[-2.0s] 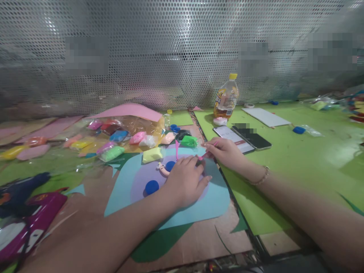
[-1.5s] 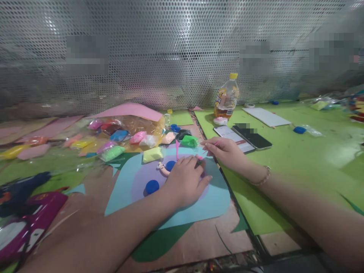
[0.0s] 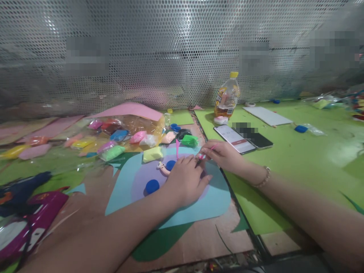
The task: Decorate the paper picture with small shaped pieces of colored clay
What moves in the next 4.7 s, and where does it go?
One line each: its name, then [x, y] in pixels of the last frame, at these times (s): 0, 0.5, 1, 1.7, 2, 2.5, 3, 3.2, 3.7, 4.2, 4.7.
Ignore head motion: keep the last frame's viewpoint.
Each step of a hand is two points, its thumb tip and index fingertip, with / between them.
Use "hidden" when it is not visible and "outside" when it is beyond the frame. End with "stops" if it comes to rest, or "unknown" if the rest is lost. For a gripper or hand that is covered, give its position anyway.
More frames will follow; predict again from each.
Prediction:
right hand: [202, 149]/[203, 158] [202, 149]/[203, 158] [204, 147]/[204, 156] [205, 146]/[205, 154] [205, 147]/[203, 151] [201, 150]/[199, 154] [201, 153]/[196, 155] [200, 154]/[195, 157] [199, 155]/[195, 159] [203, 148]/[200, 152] [201, 149]/[201, 153]

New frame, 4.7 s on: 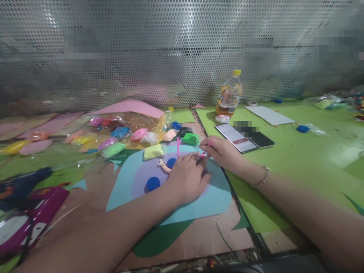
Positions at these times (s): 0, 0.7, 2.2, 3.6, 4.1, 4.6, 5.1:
pink clay sculpting tool: [208, 147] [206, 144] [201, 142] [203, 143] [203, 143] [209, 140] [215, 135]
right hand: [202, 147]/[202, 151] [200, 145]/[198, 148] [199, 146]/[198, 150] [201, 144]/[200, 146] [200, 146]/[199, 150] [207, 142]/[204, 141] [210, 142]/[206, 141]

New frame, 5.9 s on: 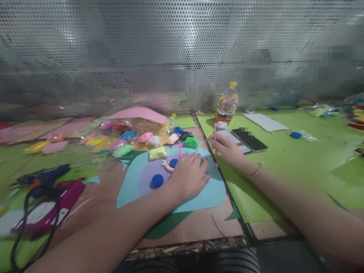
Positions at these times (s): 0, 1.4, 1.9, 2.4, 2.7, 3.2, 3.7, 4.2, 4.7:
pink clay sculpting tool: [216, 139] [212, 142] [206, 143] [205, 153] [203, 153] [204, 154] [203, 156] [206, 152] [207, 157]
bright yellow clay packet: [97, 141] [103, 142] [116, 140] [131, 138] [142, 136] [169, 148] [161, 151] [173, 156] [181, 162]
left hand: [211, 176]/[207, 160] [108, 142]/[99, 144] [105, 137]/[97, 144] unknown
right hand: [212, 141]/[208, 142] [208, 141]/[212, 148] [208, 144]/[206, 149] [204, 157]/[198, 157] [203, 157]/[196, 156] [205, 156]/[198, 156] [206, 157]/[200, 161] [200, 155]/[200, 160] [196, 166]/[196, 172]

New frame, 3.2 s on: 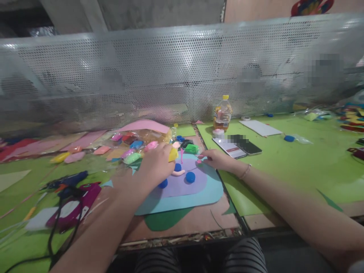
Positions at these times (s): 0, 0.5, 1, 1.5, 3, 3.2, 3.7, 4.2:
bright yellow clay packet: [172, 154] [165, 156] [176, 160] [183, 165] [183, 164] [183, 164] [186, 168] [188, 164]
left hand: [169, 160]/[171, 156] [169, 150]/[174, 154] [176, 156]/[175, 153] [193, 172]/[182, 159] [190, 168]/[181, 161] [187, 166]/[180, 160] [195, 176]/[185, 161] [188, 166]/[184, 171]
right hand: [205, 161]/[199, 161] [205, 162]/[201, 165] [199, 159]/[200, 163] [195, 167]/[196, 173] [195, 162]/[199, 171] [195, 161]/[198, 169] [197, 168]/[200, 174] [196, 165]/[203, 174]

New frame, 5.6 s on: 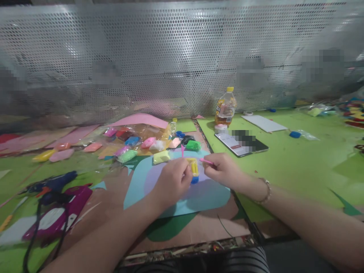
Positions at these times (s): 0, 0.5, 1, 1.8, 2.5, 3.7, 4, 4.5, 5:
pink clay sculpting tool: [206, 162] [206, 163] [219, 156] [229, 160] [227, 160] [221, 160] [214, 158] [218, 151] [229, 138]
bright yellow clay packet: [193, 168] [194, 172] [185, 165] [192, 174] [192, 176] [193, 178] [193, 176] [191, 174] [185, 163]
tiny piece of yellow clay: hidden hidden hidden hidden hidden hidden hidden [202, 164] [212, 141]
left hand: [187, 166]/[183, 177] [206, 189]/[200, 159] [196, 173]/[190, 161] [202, 191]/[197, 165] [202, 194]/[199, 166] [204, 196]/[199, 169] [205, 191]/[199, 168] [204, 188]/[197, 164] [195, 170]/[186, 150]
right hand: [209, 168]/[216, 171] [201, 168]/[213, 175] [217, 149]/[207, 149] [216, 162]/[209, 170] [214, 161]/[208, 170] [209, 163]/[206, 178] [207, 158]/[206, 169] [214, 149]/[214, 158] [226, 135]/[225, 139]

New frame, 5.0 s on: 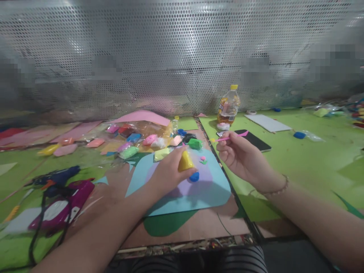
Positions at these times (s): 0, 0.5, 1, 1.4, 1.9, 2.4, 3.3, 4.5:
pink clay sculpting tool: [231, 137] [230, 145] [229, 170] [227, 163] [224, 149] [236, 140] [214, 151] [213, 157]
bright yellow clay packet: [185, 162] [186, 163] [190, 168] [191, 167] [190, 167] [181, 155] [132, 158] [132, 158]
tiny piece of yellow clay: [213, 140] [205, 151] [203, 154] [201, 155] [199, 158] [212, 142] [191, 155] hidden
left hand: [195, 169]/[187, 148] [197, 171]/[188, 149] [203, 179]/[194, 155] [201, 178]/[194, 153] [201, 179]/[194, 154] [188, 161]/[181, 141] [189, 160]/[185, 148] [193, 163]/[196, 162]
right hand: [228, 134]/[227, 139] [222, 146]/[220, 151] [217, 168]/[208, 175] [215, 165]/[211, 176] [219, 149]/[217, 155] [231, 140]/[231, 143] [209, 151]/[202, 152] [204, 157]/[194, 158]

